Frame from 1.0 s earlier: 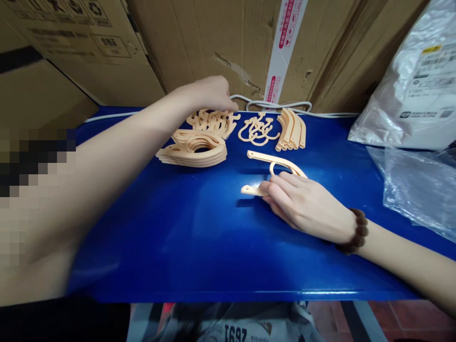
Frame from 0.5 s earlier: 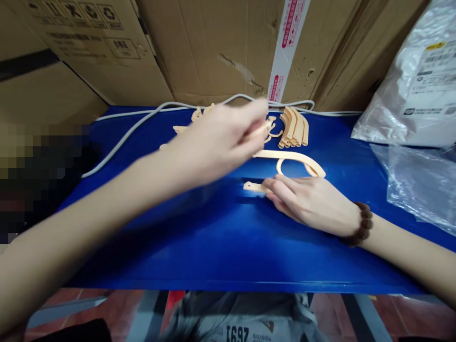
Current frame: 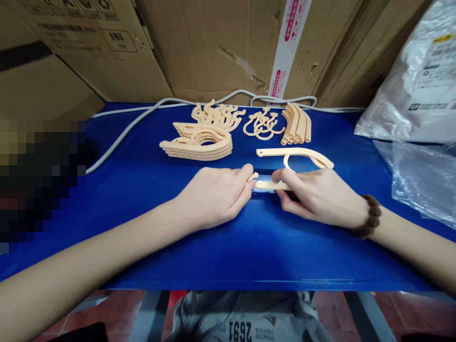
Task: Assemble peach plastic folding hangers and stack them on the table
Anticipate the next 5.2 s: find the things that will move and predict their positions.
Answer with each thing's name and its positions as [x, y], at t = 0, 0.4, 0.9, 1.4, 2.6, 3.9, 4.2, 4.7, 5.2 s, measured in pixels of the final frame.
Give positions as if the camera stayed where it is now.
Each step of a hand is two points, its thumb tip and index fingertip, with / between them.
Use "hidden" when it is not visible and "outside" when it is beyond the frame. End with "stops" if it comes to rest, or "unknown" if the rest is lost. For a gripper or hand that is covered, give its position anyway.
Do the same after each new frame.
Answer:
peach notched hanger extension: [252, 177] [254, 182] [255, 176] [247, 181] [249, 188] stops
left hand: [253, 182]/[244, 186] [255, 185]/[246, 190] [260, 175]/[241, 192] [267, 193]/[241, 193] [252, 191]/[241, 188] [258, 192]/[239, 192] [255, 194]/[237, 189] stops

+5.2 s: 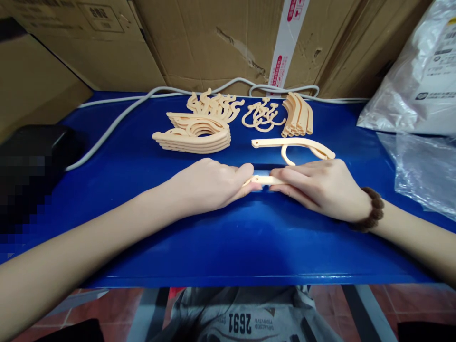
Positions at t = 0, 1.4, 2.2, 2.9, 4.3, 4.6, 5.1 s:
left hand: [254, 187]/[234, 183] [256, 187]/[236, 180] [259, 187]/[239, 182] [257, 188]/[239, 184] [254, 187]/[235, 190] [253, 180]/[238, 184] [250, 177]/[242, 173]
right hand: [276, 187]/[276, 181] [277, 185]/[276, 179] [276, 189]/[272, 185] [276, 191]/[273, 186] [276, 190]/[274, 184] [274, 186]/[277, 182] [288, 169]/[289, 165]

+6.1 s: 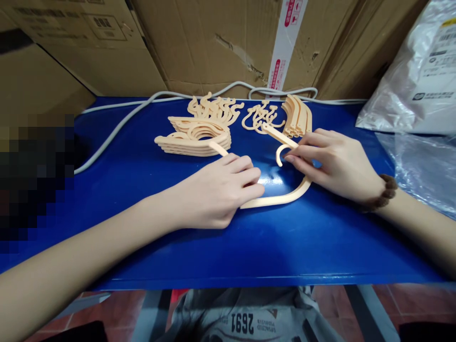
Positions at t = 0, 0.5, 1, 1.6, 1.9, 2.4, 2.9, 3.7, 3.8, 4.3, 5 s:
peach folding hanger body with hook: [289, 171] [292, 169] [291, 169] [288, 168] [287, 168] [287, 167] [287, 168] [277, 180] [273, 185] [257, 194] [244, 187]
peach notched hanger extension: [222, 152] [257, 161] [256, 161] [261, 168] [263, 171] [267, 180] [271, 182] [256, 167] [257, 170] stops
left hand: [241, 192]/[246, 198] [248, 171]/[252, 176] [240, 169]/[258, 173] [248, 184]/[262, 179] [258, 196]/[261, 183] [255, 194]/[263, 190] [257, 192]/[268, 186] [251, 177]/[252, 174] [251, 177]/[249, 173] [257, 183]/[251, 172] [247, 171]/[252, 169]
right hand: [290, 159]/[289, 161] [296, 154]/[297, 157] [294, 155]/[294, 155] [291, 157]/[288, 153] [289, 158]/[290, 154] [287, 160]/[289, 155] [288, 160]/[290, 157] [280, 181]/[287, 177] [279, 186]/[286, 182] [266, 217]/[269, 198] [276, 195]/[284, 186]

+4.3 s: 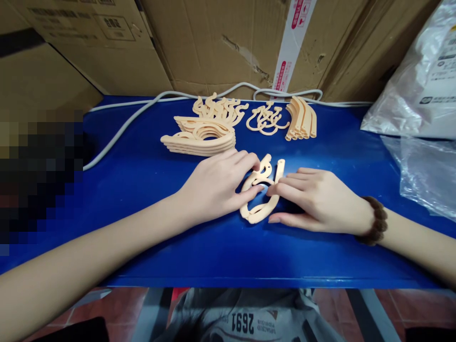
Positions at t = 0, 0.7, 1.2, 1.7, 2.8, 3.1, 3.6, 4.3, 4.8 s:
peach folding hanger body with hook: [261, 195] [248, 188] [250, 190] [256, 195] [258, 195] [258, 195] [257, 194] [257, 187] [255, 188]
peach curved hanger arm: [313, 117] [313, 117] [313, 117] [324, 128] [329, 172] [304, 156] [304, 161] [299, 177] [301, 180]
left hand: [261, 185]/[255, 174] [251, 172]/[256, 170] [251, 173]/[256, 171] [263, 185]/[264, 183] [267, 200]/[266, 189] [265, 206]/[266, 199] [262, 201]/[260, 198] [261, 193]/[259, 192] [253, 181]/[262, 184]
right hand: [270, 218]/[273, 199] [280, 197]/[288, 188] [324, 132]/[319, 125] [340, 132]/[331, 130] [313, 161]/[322, 163] [307, 158]/[304, 163] [296, 167]/[308, 175] [293, 182]/[303, 188] [287, 189]/[302, 192]

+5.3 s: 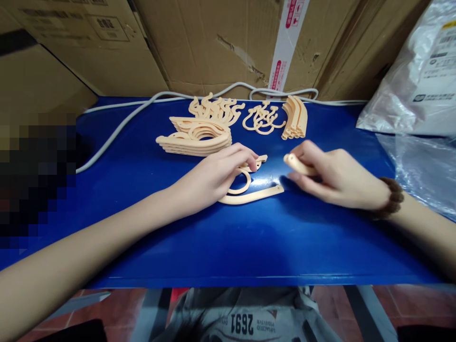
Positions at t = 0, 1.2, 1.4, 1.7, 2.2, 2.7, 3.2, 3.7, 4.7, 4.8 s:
peach curved hanger arm: [301, 167] [319, 127] [329, 129] [330, 136] [338, 134] [315, 123] [309, 120] [309, 118] stops
right hand: [290, 176]/[296, 170] [322, 132]/[318, 129] [330, 132]/[331, 135] [334, 136]/[338, 137] [330, 132]/[343, 121] [317, 130]/[312, 127] [311, 129]/[300, 121] [311, 129]/[300, 121] [308, 131]/[301, 121] [311, 128]/[307, 115]

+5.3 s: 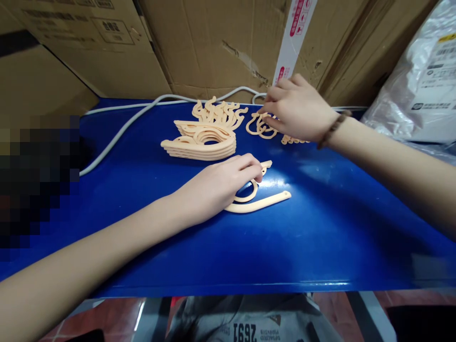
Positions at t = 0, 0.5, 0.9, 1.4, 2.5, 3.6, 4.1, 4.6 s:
peach folding hanger body with hook: [249, 195] [249, 195] [249, 195] [256, 194] [254, 180] stops
peach notched hanger extension: hidden [236, 108] [249, 103] [327, 146] [291, 172] [299, 182] stops
left hand: [236, 177]/[257, 185] [237, 176]/[258, 184] [235, 176]/[258, 182] [271, 198]/[269, 187] [273, 197]/[264, 195] [272, 193]/[266, 193] stops
right hand: [262, 117]/[264, 115] [240, 116]/[236, 105] [259, 91]/[261, 81] [326, 115]/[322, 129] [289, 177]/[280, 175] [286, 189]/[278, 189] [283, 184]/[287, 191] [285, 186]/[285, 192]

